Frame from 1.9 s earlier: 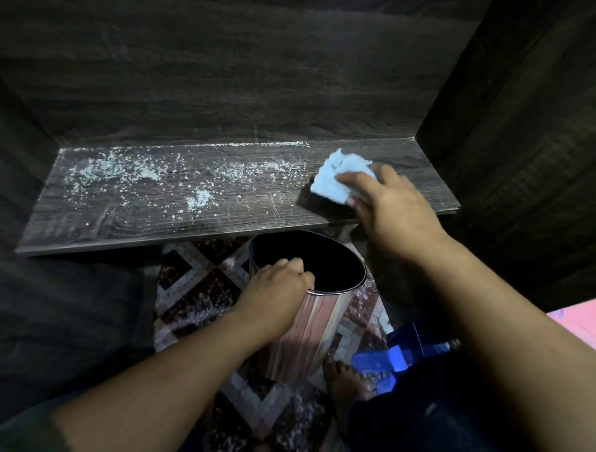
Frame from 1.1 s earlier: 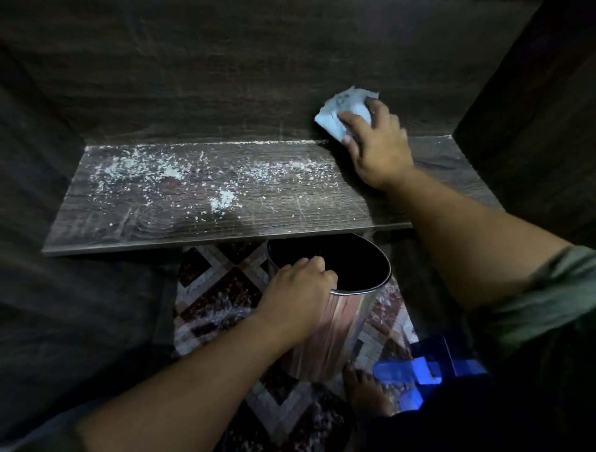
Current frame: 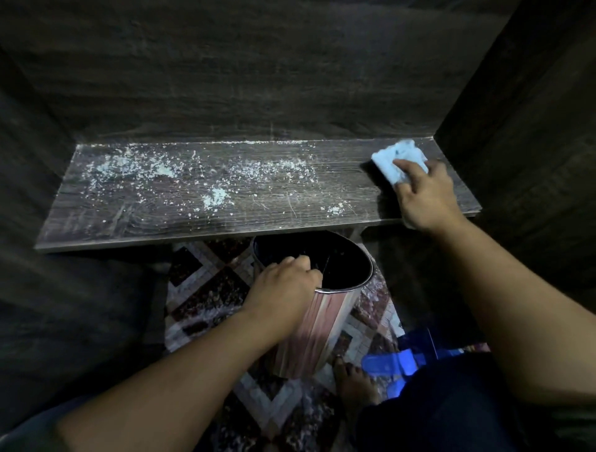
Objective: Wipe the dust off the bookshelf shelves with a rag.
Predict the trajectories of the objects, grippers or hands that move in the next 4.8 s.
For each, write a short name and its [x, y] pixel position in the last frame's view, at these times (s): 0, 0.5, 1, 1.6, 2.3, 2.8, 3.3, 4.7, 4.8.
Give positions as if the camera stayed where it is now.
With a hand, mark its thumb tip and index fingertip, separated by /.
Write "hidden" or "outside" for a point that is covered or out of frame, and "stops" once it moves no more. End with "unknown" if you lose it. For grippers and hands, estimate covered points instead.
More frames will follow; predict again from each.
light blue rag: [399, 161] [353, 191] [399, 168] [404, 154] [396, 143] [400, 144] [409, 144] [391, 137] [355, 145]
pink striped waste bin: [311, 302] [315, 309] [325, 302] [348, 285] [348, 279] [346, 279] [345, 278] [329, 280] [327, 281]
left hand: [308, 285]/[320, 278] [303, 293]/[323, 284] [319, 287]/[334, 278] [344, 273]/[352, 265] [332, 293]/[346, 272] [339, 270]/[352, 257] [341, 264]/[355, 252] [326, 263]/[340, 250] [324, 263]/[336, 252]
right hand: [399, 181]/[396, 160] [360, 224]/[348, 190] [411, 191]/[395, 169] [402, 178]/[403, 151] [402, 157]/[399, 128] [398, 159]/[404, 141] [402, 152]/[418, 129] [379, 153]/[384, 136] [359, 161]/[352, 145]

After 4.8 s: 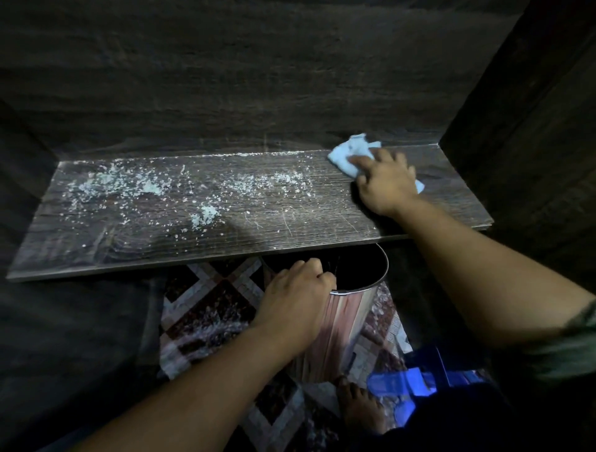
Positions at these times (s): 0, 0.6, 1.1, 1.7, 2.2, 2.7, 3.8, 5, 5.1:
light blue rag: [355, 155] [325, 151] [420, 159] [346, 203] [364, 181] [350, 235] [328, 181] [338, 229] [348, 249]
pink striped waste bin: [326, 307] [318, 308] [311, 316] [313, 334] [308, 336] [302, 337] [295, 336] stops
left hand: [322, 287]/[335, 273] [309, 295]/[325, 281] [303, 300]/[320, 286] [302, 315]/[321, 305] [295, 318]/[317, 308] [292, 315]/[313, 304] [288, 309]/[304, 301] [291, 318]/[307, 307] [291, 318]/[307, 308]
right hand: [359, 172]/[352, 154] [330, 164]/[319, 146] [413, 170]/[419, 155] [363, 232]/[342, 212] [377, 206]/[361, 181] [373, 239]/[344, 236] [336, 197]/[326, 182] [356, 251]/[331, 240] [365, 261]/[341, 258]

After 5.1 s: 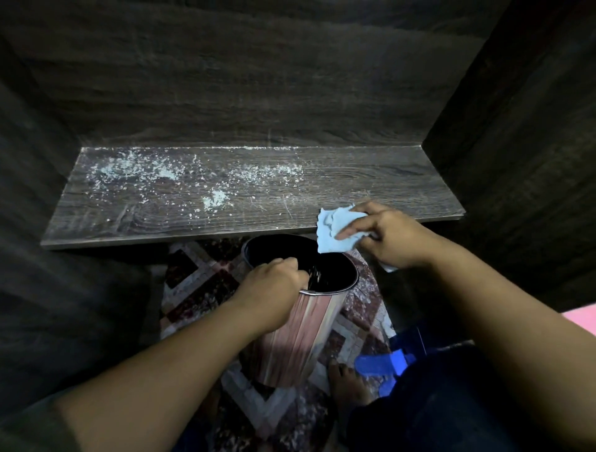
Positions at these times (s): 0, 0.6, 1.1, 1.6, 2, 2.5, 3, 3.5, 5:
light blue rag: [341, 229] [352, 187] [427, 171] [417, 130] [405, 145] [412, 136] [364, 140] [327, 150] [346, 144]
pink striped waste bin: [296, 306] [308, 301] [329, 290] [332, 281] [333, 283] [333, 283] [329, 283] [322, 285] [305, 287]
left hand: [290, 287]/[304, 280] [300, 281]/[319, 277] [328, 270]/[341, 267] [329, 269]/[340, 260] [325, 271]/[336, 264] [326, 272]/[335, 268] [324, 271]/[334, 264] [323, 269]/[329, 262] [300, 268]/[313, 260]
right hand: [355, 240]/[335, 237] [365, 223]/[352, 199] [418, 184]/[426, 164] [399, 160]/[411, 130] [390, 161]/[403, 144] [387, 155]/[412, 132] [374, 156]/[363, 139] [334, 164]/[324, 148] [342, 154]/[343, 139]

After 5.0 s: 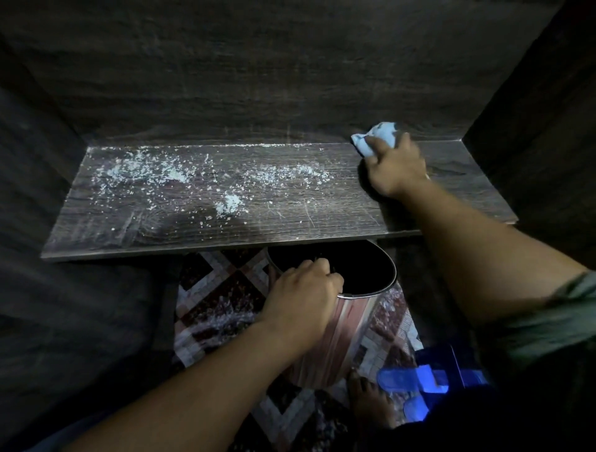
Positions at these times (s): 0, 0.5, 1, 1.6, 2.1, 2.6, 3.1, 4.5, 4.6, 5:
light blue rag: [375, 140] [419, 154] [367, 179] [356, 162] [358, 233] [345, 191] [365, 219] [341, 176] [348, 192] [357, 134]
pink striped waste bin: [329, 308] [330, 310] [334, 310] [327, 322] [323, 328] [325, 326] [323, 328] [321, 318] stops
left hand: [323, 286]/[338, 276] [324, 290]/[341, 280] [331, 296]/[345, 284] [318, 301]/[335, 292] [310, 308]/[330, 297] [314, 303]/[334, 296] [315, 308]/[338, 299] [312, 298]/[328, 291] stops
right hand: [371, 152]/[372, 134] [435, 168]/[413, 150] [389, 192]/[366, 172] [363, 178]/[351, 160] [381, 242]/[351, 241] [358, 221]/[340, 199] [382, 248]/[358, 223] [346, 193]/[335, 178] [357, 209]/[340, 197] [365, 154]/[350, 135]

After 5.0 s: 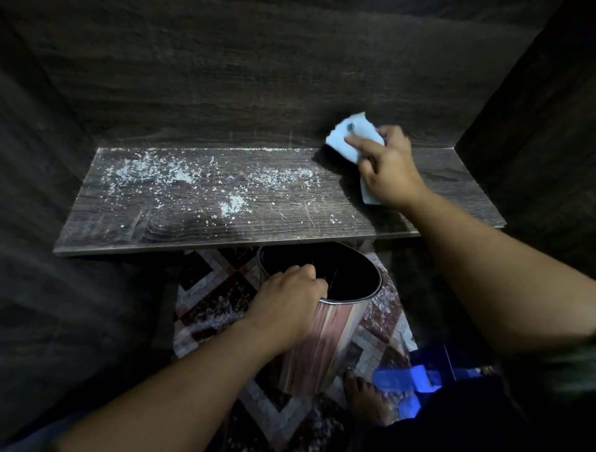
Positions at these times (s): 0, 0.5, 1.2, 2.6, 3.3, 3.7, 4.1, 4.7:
light blue rag: [356, 140] [335, 164] [369, 175] [354, 166] [334, 177] [366, 156] [331, 186] [348, 184]
pink striped waste bin: [318, 314] [315, 312] [314, 321] [317, 313] [316, 310] [318, 315] [316, 319] [311, 325]
left hand: [312, 293]/[326, 287] [312, 288]/[326, 283] [303, 303]/[321, 295] [307, 296]/[328, 290] [309, 291]/[324, 284] [310, 296]/[326, 290] [304, 304]/[322, 297] [299, 307]/[318, 303]
right hand: [363, 159]/[349, 141] [343, 178]/[328, 165] [376, 191]/[364, 172] [372, 190]/[357, 171] [342, 192]/[325, 182] [374, 175]/[357, 160] [347, 209]/[327, 198] [362, 205]/[343, 189]

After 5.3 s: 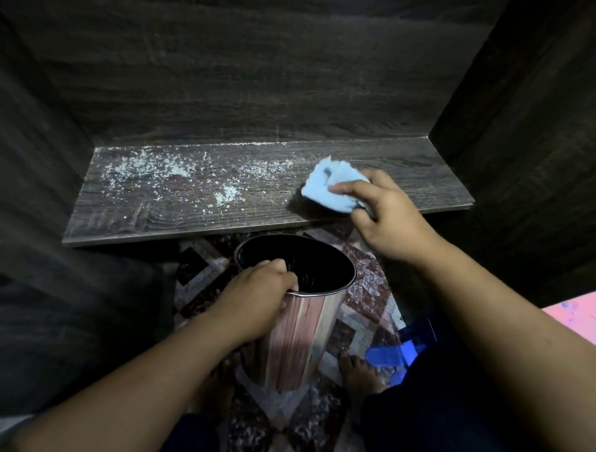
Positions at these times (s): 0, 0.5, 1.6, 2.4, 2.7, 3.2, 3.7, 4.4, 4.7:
light blue rag: [334, 185] [366, 174] [383, 140] [323, 183] [346, 187] [350, 195] [350, 195] [362, 193] [323, 140]
pink striped waste bin: [292, 308] [306, 289] [313, 283] [311, 286] [306, 289] [323, 287] [352, 267] [362, 272] [352, 273]
left hand: [288, 296]/[301, 285] [299, 274]/[315, 269] [305, 273]/[317, 265] [308, 275]/[314, 265] [300, 282]/[308, 272] [311, 278]/[321, 270] [319, 262]/[327, 224] [364, 201]/[349, 179] [323, 154]/[314, 128]
right hand: [355, 206]/[332, 189] [376, 192]/[367, 167] [371, 153]/[374, 140] [338, 206]/[320, 193] [365, 194]/[343, 187] [360, 278]/[344, 228] [360, 301]/[367, 277] [369, 304]/[376, 279] [362, 298]/[364, 278]

